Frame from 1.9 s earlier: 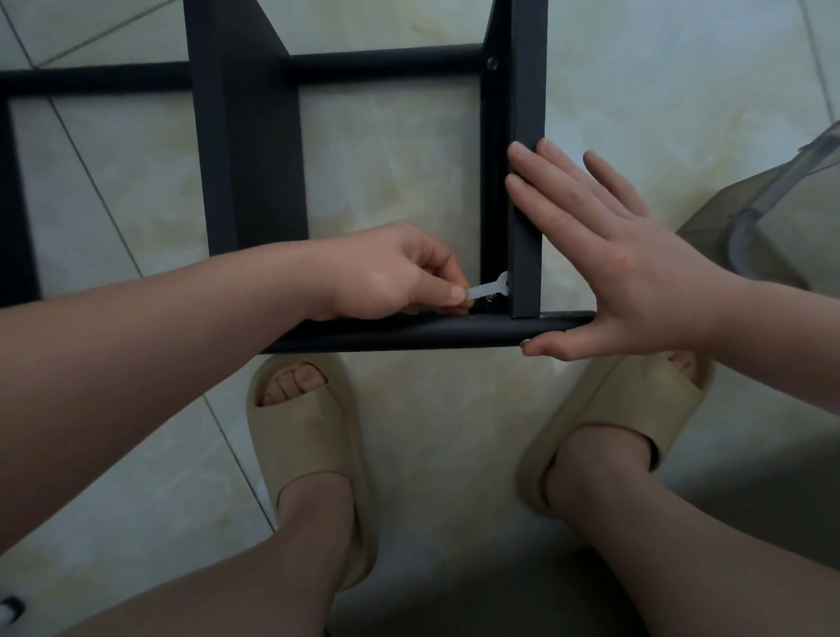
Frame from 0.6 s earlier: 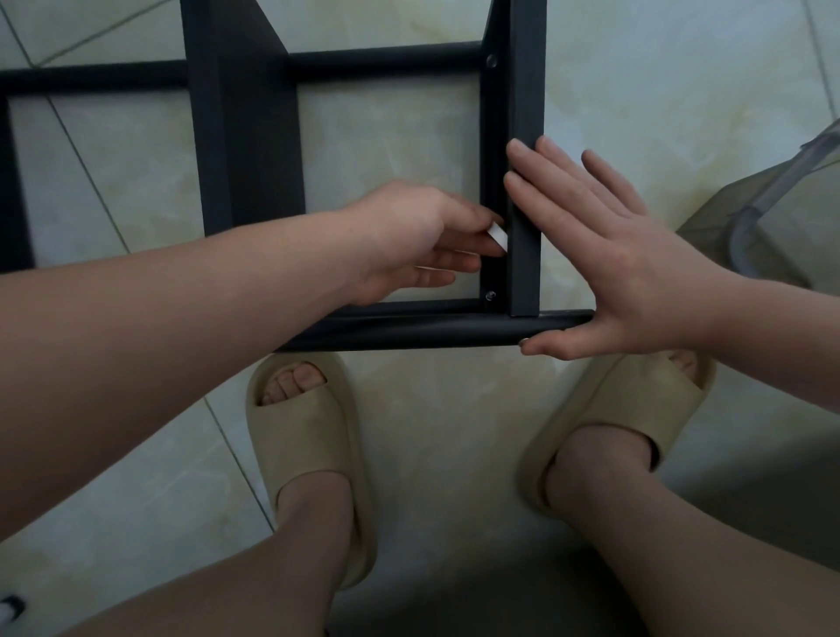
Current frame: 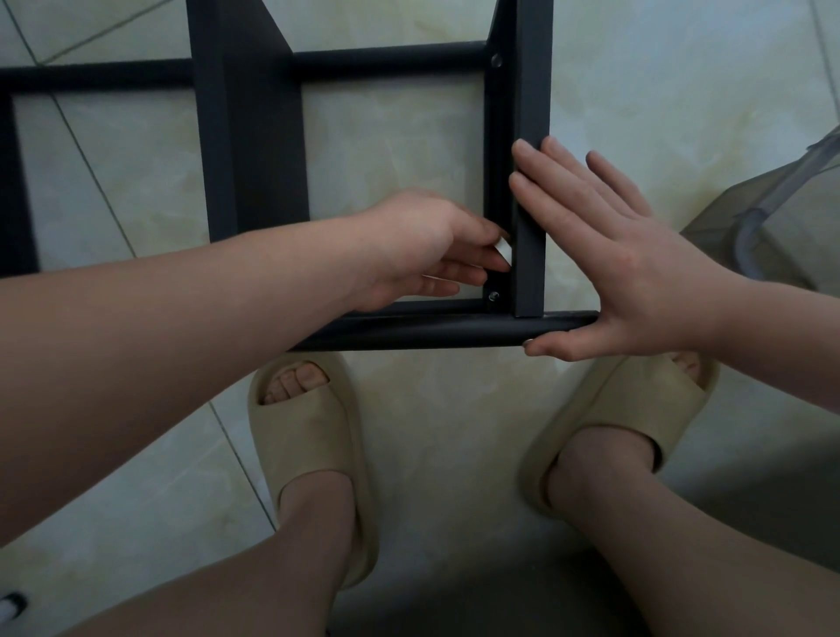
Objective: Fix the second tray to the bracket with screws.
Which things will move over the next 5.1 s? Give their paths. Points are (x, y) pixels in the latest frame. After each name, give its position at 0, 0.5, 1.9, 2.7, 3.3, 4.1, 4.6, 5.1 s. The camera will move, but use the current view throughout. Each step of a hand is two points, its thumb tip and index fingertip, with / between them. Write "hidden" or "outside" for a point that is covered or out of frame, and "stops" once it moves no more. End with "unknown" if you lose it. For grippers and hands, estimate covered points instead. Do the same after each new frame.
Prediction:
small silver wrench: (504, 250) (502, 252) (487, 285) (495, 273) (502, 246) (505, 245) (504, 253) (502, 260)
left hand: (493, 232)/(505, 239) (495, 235)/(503, 248) (463, 288)/(470, 298) (478, 266)/(490, 260) (492, 233)/(505, 233) (501, 230)/(505, 235) (501, 238)/(506, 248) (495, 245)/(501, 257)

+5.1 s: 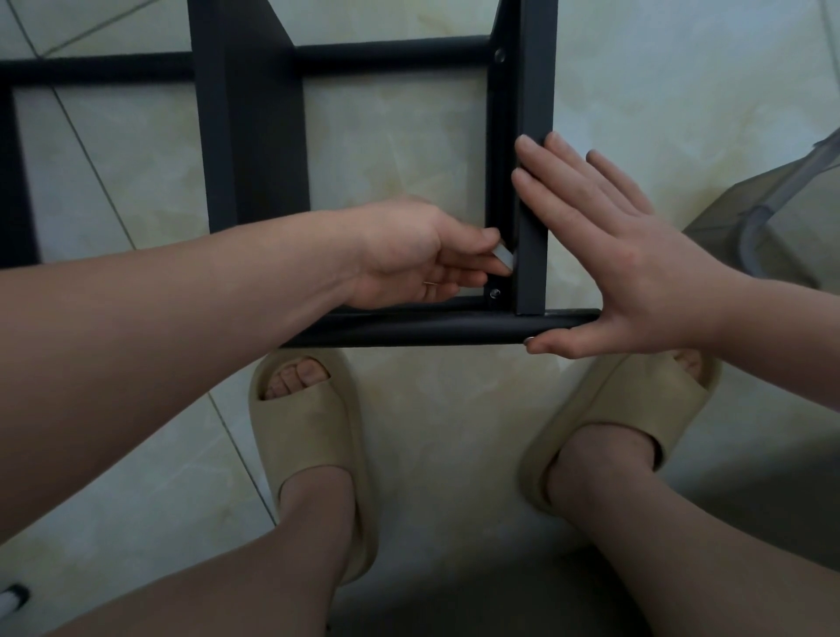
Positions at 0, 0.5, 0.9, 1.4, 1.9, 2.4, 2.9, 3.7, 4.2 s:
small silver wrench: (504, 256) (496, 269) (491, 278) (490, 288) (498, 272) (496, 258) (502, 239) (505, 243) (504, 251)
left hand: (497, 241)/(502, 254) (478, 264)/(480, 266) (469, 282)/(474, 286) (464, 301)/(471, 307) (487, 259)/(494, 257) (492, 235)/(496, 234) (495, 219)/(498, 220) (500, 228)/(508, 233) (501, 235)/(503, 245)

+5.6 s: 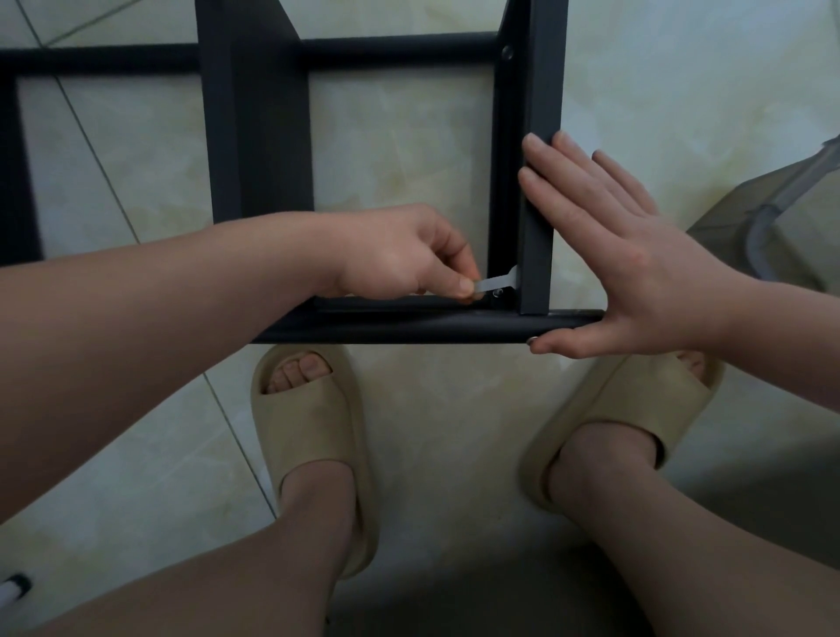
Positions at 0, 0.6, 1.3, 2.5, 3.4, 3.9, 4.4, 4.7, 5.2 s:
small silver wrench: (493, 284) (464, 70) outside (352, 555) (461, 540) (490, 501) (503, 496) (496, 506) (502, 483)
black three-tier tray rack: (261, 144) (236, 165) (243, 166) outside outside (6, 467) (6, 456) (11, 459) (9, 452)
left hand: (469, 292)/(471, 299) (433, 52)/(438, 78) outside (270, 549)/(294, 550) (435, 502)/(464, 534) (495, 471)/(500, 471) (508, 466)/(514, 474) (490, 462)/(509, 482) (507, 456)/(498, 465)
right hand: (521, 328)/(528, 169) (580, 149)/outside outside outside outside/(608, 408) outside/(613, 411) outside/(610, 397) outside/(606, 392) outside/(603, 393)

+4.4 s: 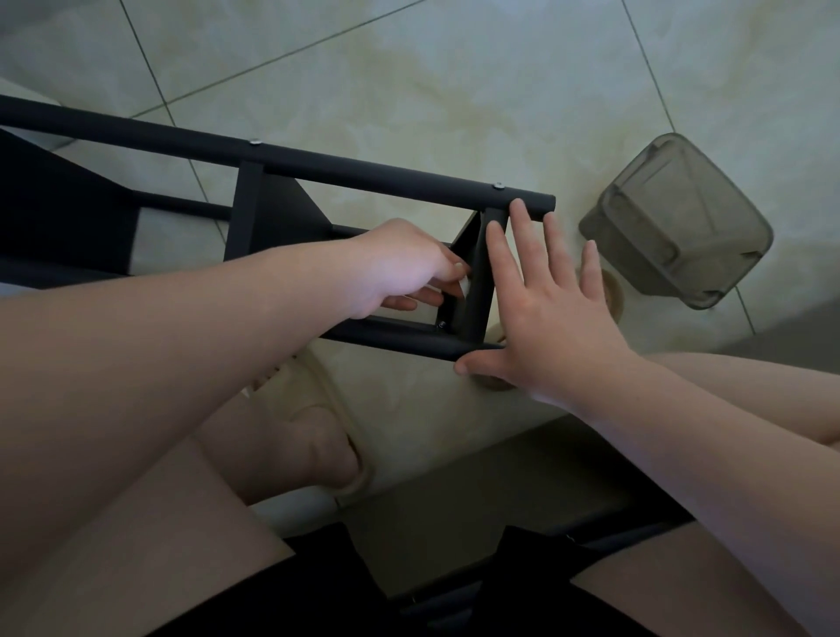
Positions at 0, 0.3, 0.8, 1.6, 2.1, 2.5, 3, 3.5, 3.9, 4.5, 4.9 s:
small silver wrench: (463, 284) (460, 290) (464, 285) (452, 296) (447, 303) (445, 313) (442, 308) (455, 286) (457, 278) stops
left hand: (464, 266)/(468, 272) (456, 268)/(465, 276) (464, 266)/(461, 280) (447, 276)/(451, 290) (434, 285)/(438, 307) (430, 304)/(431, 323) (427, 300)/(431, 307) (464, 270)/(458, 273) (453, 251)/(457, 256) (459, 261)/(465, 268) (461, 261)/(464, 269)

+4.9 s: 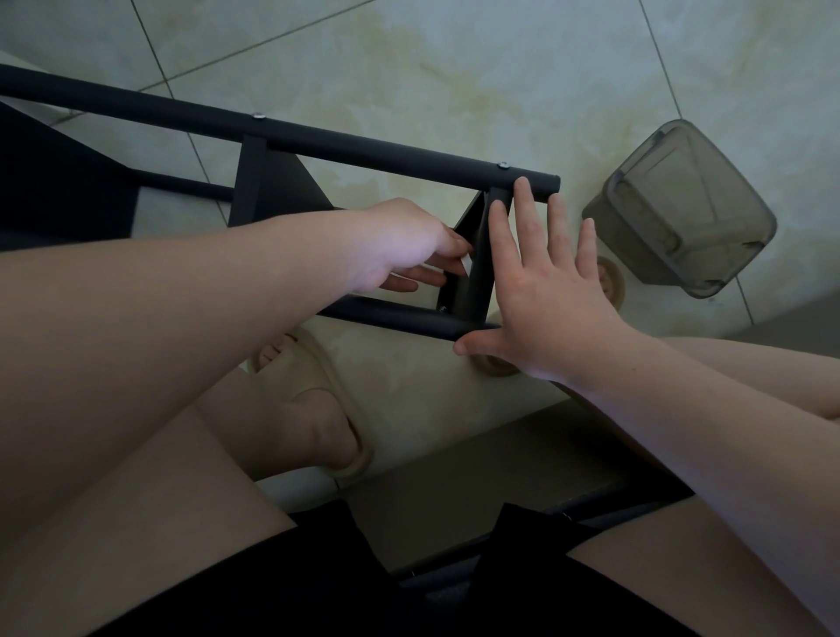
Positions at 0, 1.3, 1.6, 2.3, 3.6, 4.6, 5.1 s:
small silver wrench: (466, 263) (452, 282) (449, 288) (379, 211) (359, 235) (380, 231) (397, 227)
black three-tier tray rack: (274, 206) (273, 193) (274, 196) (262, 244) (388, 217) (402, 213) (404, 201)
left hand: (465, 243)/(469, 251) (438, 268)/(444, 281) (434, 279)/(439, 289) (339, 204)/(344, 222) (312, 241)/(328, 241) (346, 229)/(360, 240) (377, 220)/(388, 219)
right hand: (447, 339)/(501, 191) (445, 339)/(499, 195) (446, 340)/(500, 193) (413, 273)/(438, 175) (421, 268)/(416, 225) (409, 298)/(412, 146) (405, 290)/(413, 145)

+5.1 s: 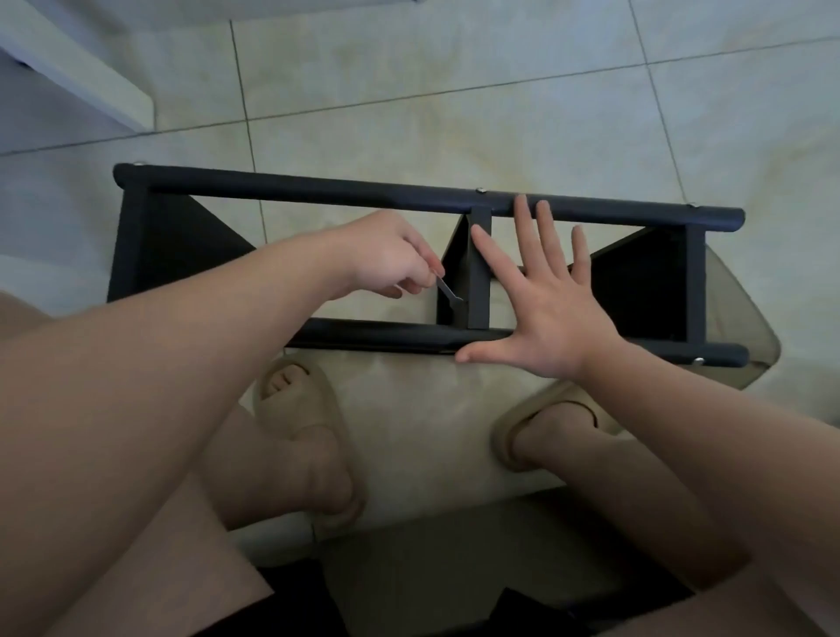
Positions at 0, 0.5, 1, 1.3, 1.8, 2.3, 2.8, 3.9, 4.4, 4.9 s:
small silver wrench: (446, 290) (458, 289) (461, 278) (461, 280) (460, 285) (454, 292) (448, 303) (453, 295) (456, 283) (456, 287)
left hand: (429, 280)/(440, 282) (452, 273)/(456, 273) (457, 261)/(461, 267) (459, 263)/(463, 269) (460, 272)/(461, 283) (445, 277)/(449, 288) (429, 297)/(437, 306) (444, 281)/(451, 283) (449, 263)/(452, 266) (449, 271)/(455, 276)

